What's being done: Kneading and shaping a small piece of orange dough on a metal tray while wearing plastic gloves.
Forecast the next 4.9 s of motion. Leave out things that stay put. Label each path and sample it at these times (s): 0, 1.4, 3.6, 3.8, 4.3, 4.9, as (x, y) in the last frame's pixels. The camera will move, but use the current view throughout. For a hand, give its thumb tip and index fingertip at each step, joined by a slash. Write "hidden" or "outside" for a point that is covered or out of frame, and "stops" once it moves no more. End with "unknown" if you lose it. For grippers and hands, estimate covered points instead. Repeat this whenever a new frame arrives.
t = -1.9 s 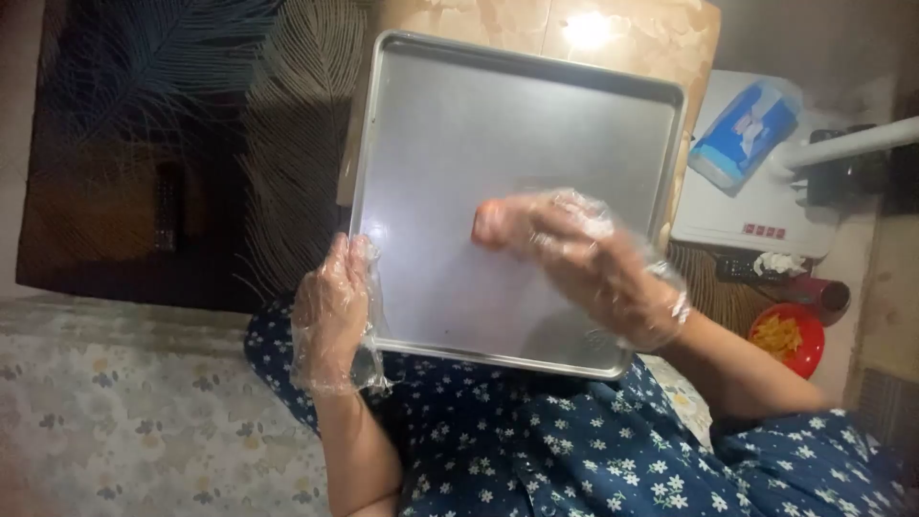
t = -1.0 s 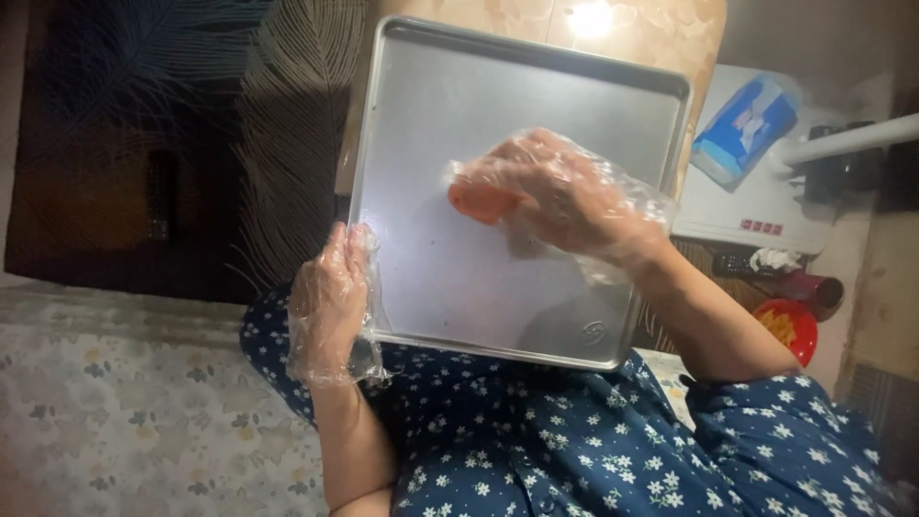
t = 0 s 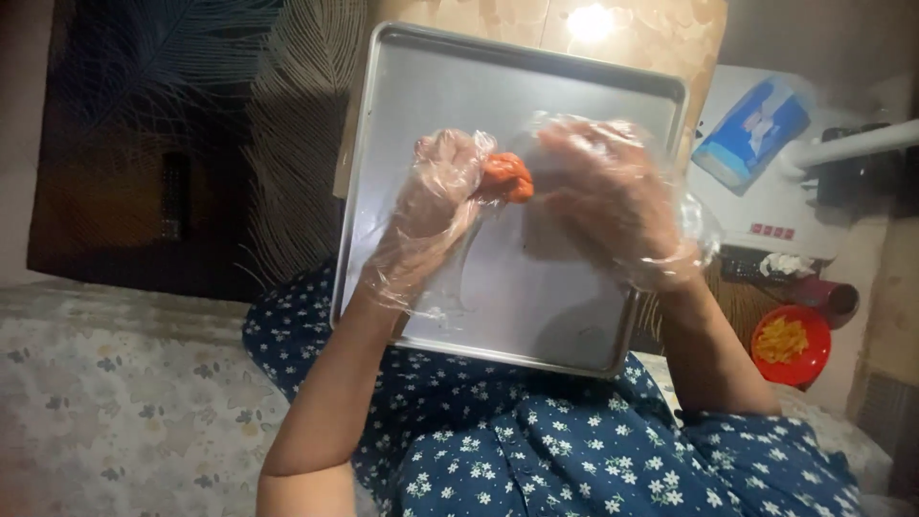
orange dough: (498, 178) (491, 172) (495, 204) (483, 188) (481, 175) (480, 191)
left hand: (498, 178)/(478, 158) (450, 167)/(466, 171) (481, 210)/(476, 200) (464, 196)/(455, 206) (449, 177)/(453, 188) (475, 231)/(461, 165)
right hand: (544, 193)/(546, 133) (485, 186)/(502, 170) (529, 237)/(503, 189) (509, 206)/(492, 179) (496, 186)/(493, 165) (508, 191)/(477, 163)

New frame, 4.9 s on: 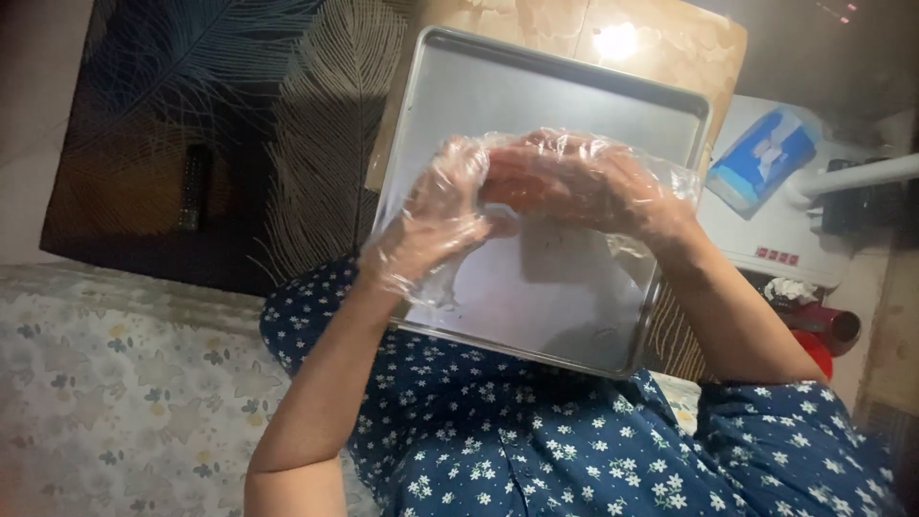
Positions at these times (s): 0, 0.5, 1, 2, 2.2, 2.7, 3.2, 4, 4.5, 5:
orange dough: (513, 185) (510, 171) (516, 162) (510, 178) (508, 181) (474, 185) (492, 177) (485, 183) (493, 180) (480, 183)
square metal tray: (536, 201) (536, 201) (536, 201) (536, 201) (542, 195) (493, 210) (499, 198) stops
left hand: (505, 224)/(495, 160) (464, 172)/(499, 156) (423, 164)/(446, 136) (500, 189)/(489, 173) (495, 193)/(467, 174) (475, 204)/(455, 169) (492, 182)/(479, 174) (479, 218)/(483, 165) (471, 188)/(474, 182) (472, 214)/(463, 169)
right hand: (540, 186)/(511, 158) (516, 172)/(515, 171) (552, 166)/(516, 154) (667, 152)/(694, 121) (680, 177)/(662, 155) (629, 141)/(652, 104) (525, 192)/(541, 133) (526, 196)/(510, 147) (517, 189)/(502, 176) (521, 203)/(517, 186)

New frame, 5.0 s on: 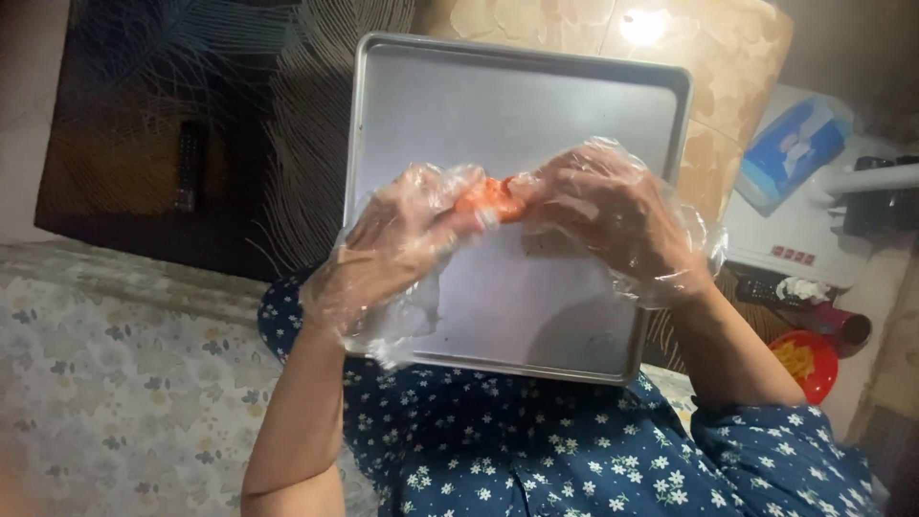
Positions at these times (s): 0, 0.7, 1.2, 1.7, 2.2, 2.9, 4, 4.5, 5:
orange dough: (491, 200) (504, 176) (498, 211) (498, 211) (497, 200) (491, 176) (496, 183) (489, 187) (494, 198)
left hand: (481, 235)/(472, 181) (474, 191)/(478, 172) (434, 208)/(425, 161) (493, 224)/(420, 131) (470, 208)/(465, 184) (474, 176)/(476, 153) (480, 197)/(481, 178) (479, 209)/(471, 187) (460, 191)/(481, 192)
right hand: (535, 221)/(531, 201) (532, 182)/(538, 165) (498, 310)/(499, 237) (499, 361)/(472, 343) (515, 205)/(510, 159) (488, 179)/(485, 156) (505, 177)/(504, 165) (493, 199)/(481, 187) (502, 182)/(482, 167)

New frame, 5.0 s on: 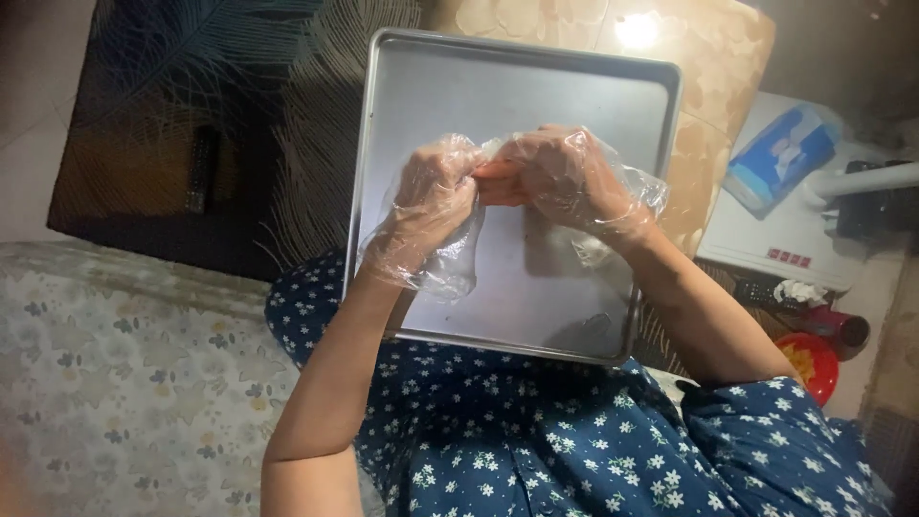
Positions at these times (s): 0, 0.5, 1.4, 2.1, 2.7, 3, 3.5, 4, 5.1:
orange dough: (497, 182) (501, 194) (497, 176) (502, 206) (517, 171) (512, 191) (495, 187) (507, 185) (488, 187)
left hand: (464, 178)/(484, 179) (476, 211)/(485, 198) (489, 172)/(488, 166) (494, 221)/(477, 183) (488, 180)/(501, 168) (485, 206)/(486, 182) (477, 224)/(474, 174) (485, 180)/(490, 149) (454, 234)/(419, 189)
right hand: (504, 162)/(485, 148) (546, 219)/(535, 214) (510, 171)/(508, 151) (503, 232)/(482, 179) (521, 175)/(504, 166) (553, 204)/(531, 192) (548, 185)/(532, 174) (517, 202)/(538, 186) (466, 204)/(490, 193)

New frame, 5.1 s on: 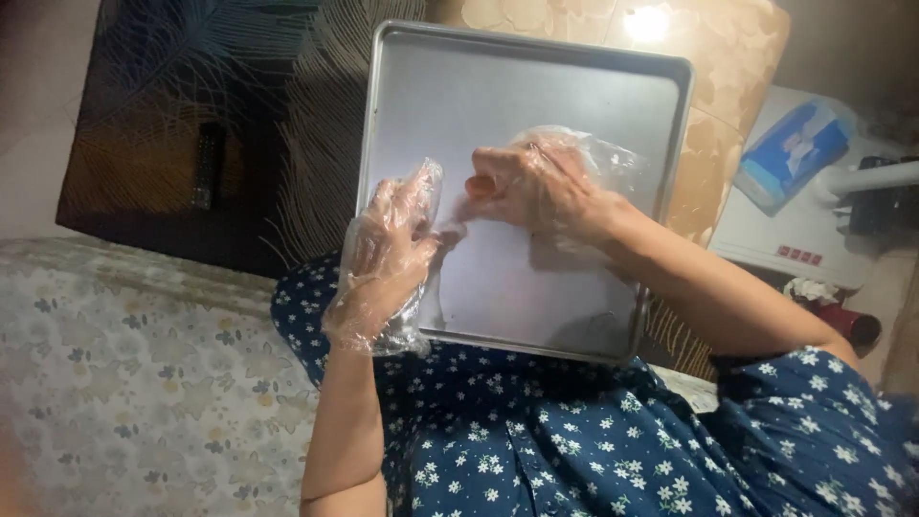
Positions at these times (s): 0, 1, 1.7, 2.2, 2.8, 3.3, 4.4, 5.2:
orange dough: (492, 187) (533, 183) (510, 159) (508, 162) (518, 183) (495, 191) (498, 203) (525, 185)
left hand: (458, 234)/(422, 189) (576, 258)/(562, 277) (431, 207)/(426, 194) (456, 216)/(432, 194) (445, 223)/(431, 195) (424, 218)/(430, 193) (433, 198)/(434, 179) (427, 214)/(429, 184)
right hand: (470, 203)/(494, 192) (598, 171)/(656, 20) (471, 175)/(489, 148) (457, 163)/(476, 160) (482, 248)/(476, 196) (458, 224)/(471, 199) (485, 230)/(473, 208) (490, 259)/(492, 217)

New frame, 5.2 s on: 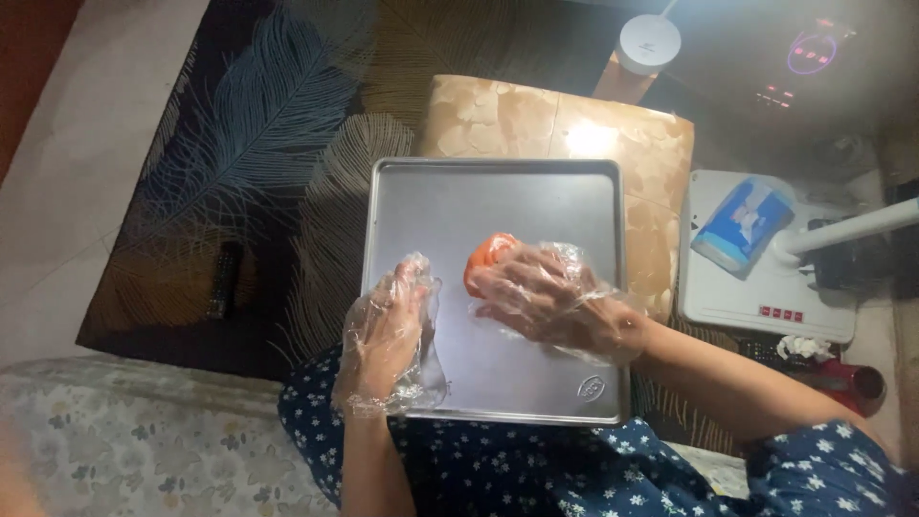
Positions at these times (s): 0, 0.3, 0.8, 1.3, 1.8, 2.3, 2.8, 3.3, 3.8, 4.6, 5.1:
orange dough: (492, 266) (480, 272) (482, 245) (500, 267) (470, 267) (496, 276) (464, 282) (457, 266) (497, 275) (523, 240) (501, 264)
left hand: (416, 297)/(417, 273) (413, 288)/(413, 267) (406, 293)/(409, 265) (402, 301)/(406, 271) (413, 289)/(416, 255) (427, 281)/(424, 260) (407, 294)/(422, 246) (409, 304)/(399, 261) (414, 289)/(424, 241) (444, 274)/(437, 270) (380, 294)/(360, 277)
right hand: (470, 329)/(468, 293) (473, 307)/(448, 277) (477, 225)/(459, 220) (472, 298)/(463, 257) (449, 263)/(439, 249) (444, 299)/(448, 268) (441, 307)/(436, 277) (434, 288)/(448, 271) (451, 312)/(452, 255) (516, 236)/(496, 250) (464, 288)/(474, 249)

